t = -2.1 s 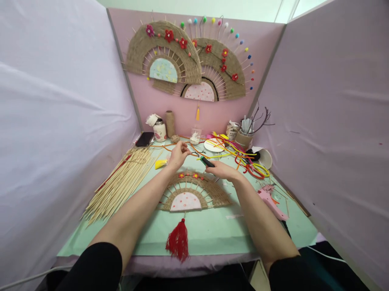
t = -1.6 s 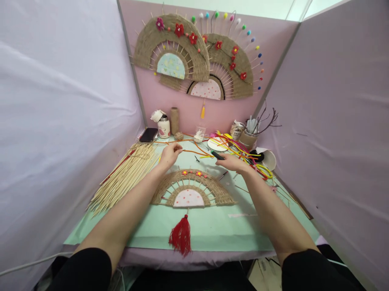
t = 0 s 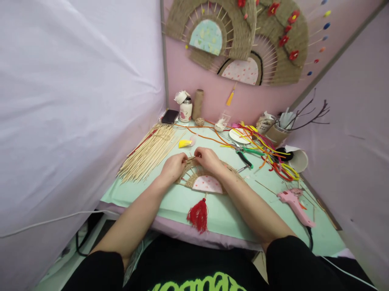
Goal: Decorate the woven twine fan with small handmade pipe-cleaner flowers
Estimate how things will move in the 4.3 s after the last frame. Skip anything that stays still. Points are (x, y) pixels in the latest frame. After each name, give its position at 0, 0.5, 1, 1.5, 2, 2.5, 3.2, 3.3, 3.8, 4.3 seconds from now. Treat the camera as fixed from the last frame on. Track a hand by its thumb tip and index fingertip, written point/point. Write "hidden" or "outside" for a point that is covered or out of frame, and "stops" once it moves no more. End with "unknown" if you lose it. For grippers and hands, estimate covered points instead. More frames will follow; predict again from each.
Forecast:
pink hot glue gun: (295, 204) (295, 204) (295, 204) (295, 204) (295, 204) (295, 204) (294, 198) (293, 197) (319, 185) (244, 179)
left hand: (183, 163)/(188, 161) (184, 162)/(187, 162) (183, 164)/(187, 163) (182, 156)/(183, 157) (180, 152)/(180, 154) (179, 156)/(179, 158) (184, 159)/(182, 162) (184, 160)/(182, 162) (184, 164)/(182, 166) (181, 165)/(181, 167)
right hand: (197, 157)/(195, 157) (195, 160)/(195, 162) (195, 161)/(194, 163) (203, 152)/(200, 153) (222, 151)/(220, 153) (280, 171)/(282, 170) (288, 200)/(298, 205) (289, 200)/(297, 206) (311, 193)/(305, 189) (246, 184)/(233, 184)

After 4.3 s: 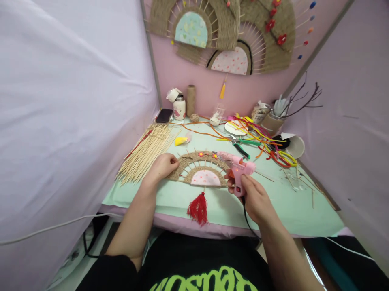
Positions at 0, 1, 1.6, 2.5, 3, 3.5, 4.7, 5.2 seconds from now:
pink hot glue gun: (238, 170) (206, 167) (204, 167) (221, 168) (284, 165) (304, 173) (290, 189) (290, 189)
left hand: (177, 163)/(177, 165) (185, 159)/(182, 162) (184, 158)/(181, 161) (176, 160)/(177, 163) (175, 163)/(176, 166) (175, 162)/(176, 165) (175, 165)/(176, 167) (176, 166)/(176, 168)
right hand: (239, 175)/(228, 176) (209, 172)/(202, 177) (207, 175)/(201, 179) (222, 173)/(217, 177) (282, 170)/(271, 172) (299, 177)/(297, 180) (193, 162)/(184, 158) (191, 164)/(184, 160)

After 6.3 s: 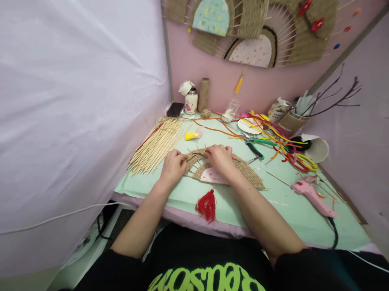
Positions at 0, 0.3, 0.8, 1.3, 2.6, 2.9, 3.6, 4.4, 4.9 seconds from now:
pink hot glue gun: (311, 195) (311, 195) (311, 195) (311, 195) (330, 174) (290, 169) (215, 160) stops
small dark twig piece: (194, 153) (195, 153) (193, 156) (191, 151) (195, 154) (196, 152) (199, 146) stops
left hand: (184, 159)/(188, 158) (186, 159)/(189, 158) (187, 160)/(191, 158) (188, 149)/(189, 149) (189, 152)/(192, 155) (190, 151)/(191, 154) (194, 147)/(194, 150) stops
right hand: (207, 151)/(205, 153) (202, 151)/(204, 154) (200, 152)/(201, 155) (267, 161)/(266, 157) (326, 183)/(316, 180) unknown

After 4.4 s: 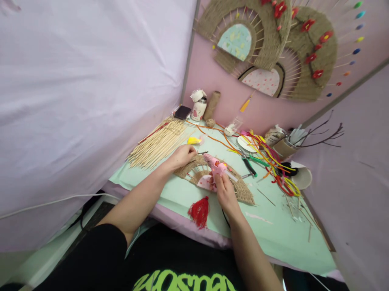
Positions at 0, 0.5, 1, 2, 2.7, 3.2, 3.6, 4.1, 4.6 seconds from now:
pink hot glue gun: (216, 167) (217, 168) (297, 202) (297, 221) stops
small dark twig piece: (202, 153) (201, 152) (196, 156) (198, 155) (196, 157) stops
left hand: (197, 152)/(197, 157) (195, 152)/(195, 155) (193, 154)/(192, 157) (193, 154)/(192, 156) (191, 157)/(190, 159) (191, 158)/(190, 160) (190, 154)/(191, 155) (188, 155)/(193, 159) (190, 158)/(192, 161)
right hand: (216, 172)/(209, 178) (217, 173)/(210, 174) (290, 204)/(285, 209) (206, 157)/(202, 159) (203, 158)/(201, 161) (203, 159)/(201, 161) (211, 156)/(207, 157) (205, 159)/(197, 159) (203, 160)/(197, 161)

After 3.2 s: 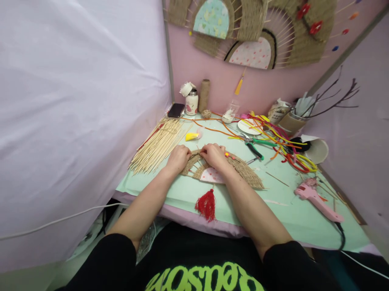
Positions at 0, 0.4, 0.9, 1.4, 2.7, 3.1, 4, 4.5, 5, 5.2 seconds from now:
small bag of pink clay: (200, 134) (200, 134) (200, 134) (200, 134) (200, 134) (200, 134) (200, 134) (200, 134) (199, 129) (200, 125)
small bag of yellow clay: (191, 137) (191, 137) (191, 137) (191, 137) (191, 137) (191, 137) (193, 134) (186, 134) (183, 134) (181, 134)
left hand: (190, 154)/(190, 156) (188, 150)/(190, 151) (186, 152)/(193, 155) (189, 154)/(193, 157) (190, 151)/(196, 153) (189, 152)/(196, 153) (193, 141)/(191, 127) (189, 136)/(184, 127) (195, 135)/(189, 126) (200, 126)/(196, 124)
right hand: (203, 152)/(201, 155) (210, 148)/(206, 150) (204, 152)/(197, 154) (203, 153)/(197, 156) (257, 142)/(249, 135) (256, 144)/(247, 138) (256, 142)/(251, 137) (218, 130)/(218, 132) (199, 122)/(203, 123) (207, 118)/(211, 122)

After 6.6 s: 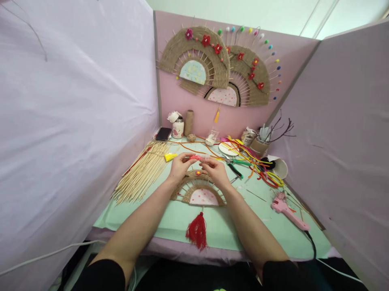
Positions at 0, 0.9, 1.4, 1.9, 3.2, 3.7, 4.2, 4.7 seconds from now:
small bag of pink clay: (197, 158) (200, 163) (200, 162) (203, 164) (200, 164) (202, 164) stops
left hand: (198, 159)/(196, 155) (201, 164)/(200, 161) (203, 164)/(200, 162) (205, 166)/(201, 164) (200, 163)/(200, 164) stops
right hand: (202, 163)/(199, 161) (205, 167)/(205, 170) (204, 164)/(202, 164) (204, 167)/(204, 169) (208, 160)/(204, 162) (205, 163)/(204, 165) (209, 161)/(205, 162) (203, 167)/(202, 166)

